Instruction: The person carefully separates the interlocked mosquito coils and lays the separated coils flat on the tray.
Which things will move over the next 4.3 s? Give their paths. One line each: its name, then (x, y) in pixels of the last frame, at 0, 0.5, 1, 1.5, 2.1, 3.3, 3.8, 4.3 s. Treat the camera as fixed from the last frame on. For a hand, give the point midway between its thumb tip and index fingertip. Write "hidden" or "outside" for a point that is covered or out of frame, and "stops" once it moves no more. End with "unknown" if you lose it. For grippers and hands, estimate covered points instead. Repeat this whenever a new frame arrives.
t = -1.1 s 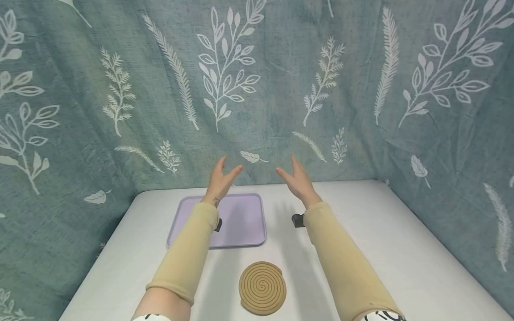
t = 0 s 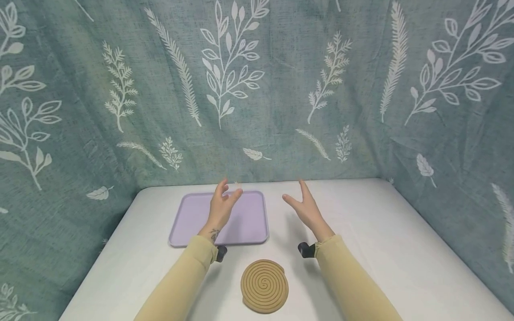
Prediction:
left hand: (241, 183) (243, 196) (243, 213) (244, 224) (256, 238) (263, 270) (263, 266) (263, 264)
right hand: (297, 185) (300, 200) (298, 217) (296, 224) (281, 246) (278, 262) (276, 268) (275, 267)

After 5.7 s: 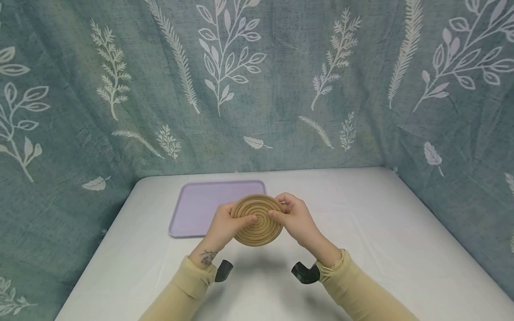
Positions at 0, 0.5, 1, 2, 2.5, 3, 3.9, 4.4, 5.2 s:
tan spiral mosquito coil: (256, 219) (255, 204) (256, 196) (255, 186) (256, 188) (257, 192) (254, 189) stops
tan spiral mosquito coil: (258, 219) (256, 204) (257, 196) (257, 186) (259, 189) (263, 195) (263, 190) (266, 187) (266, 184)
left hand: (263, 211) (260, 196) (261, 188) (258, 180) (260, 178) (263, 181) (262, 183) (258, 186) (257, 187)
right hand: (275, 208) (273, 202) (273, 194) (272, 184) (275, 186) (267, 182) (264, 188) (270, 185) (277, 187)

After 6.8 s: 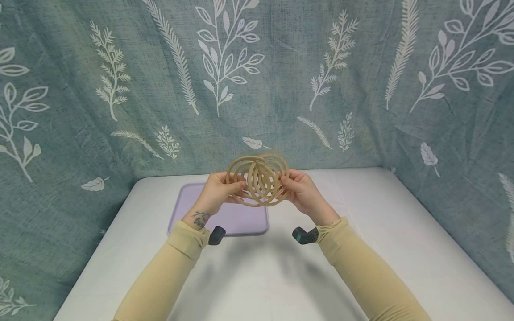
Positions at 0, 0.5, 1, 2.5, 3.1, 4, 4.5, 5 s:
tan spiral mosquito coil: (251, 180) (248, 175) (248, 181) (239, 164) (236, 163) (171, 150) (160, 154) (190, 180)
tan spiral mosquito coil: (268, 179) (269, 174) (271, 177) (283, 160) (290, 159) (363, 139) (378, 139) (377, 141)
left hand: (253, 183) (251, 178) (250, 182) (241, 169) (235, 167) (175, 157) (166, 163) (194, 183)
right hand: (284, 176) (284, 173) (286, 175) (298, 162) (307, 161) (377, 145) (391, 146) (390, 148)

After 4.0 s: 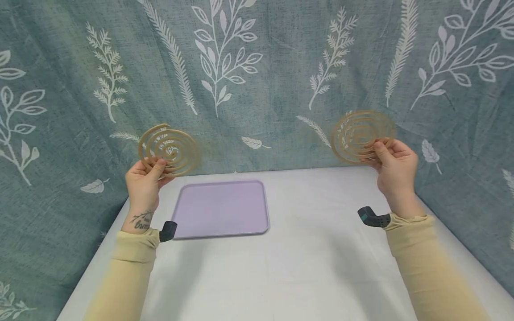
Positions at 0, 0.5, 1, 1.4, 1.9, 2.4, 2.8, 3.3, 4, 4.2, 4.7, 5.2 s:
tan spiral mosquito coil: (169, 152) (157, 156) (189, 182) (196, 200) (197, 210) (198, 213) stops
tan spiral mosquito coil: (363, 137) (378, 137) (377, 139) (376, 140) (378, 140) (377, 140) (377, 141) (377, 140) (292, 150) (266, 167) (242, 207) (243, 214)
left hand: (174, 159) (165, 165) (194, 184) (199, 199) (200, 207) (199, 212) (192, 211) (189, 205) (223, 198) (228, 202) (231, 206) (231, 207)
right hand: (377, 143) (391, 145) (390, 146) (389, 147) (390, 147) (391, 147) (391, 148) (390, 147) (309, 153) (282, 166) (256, 206) (249, 217)

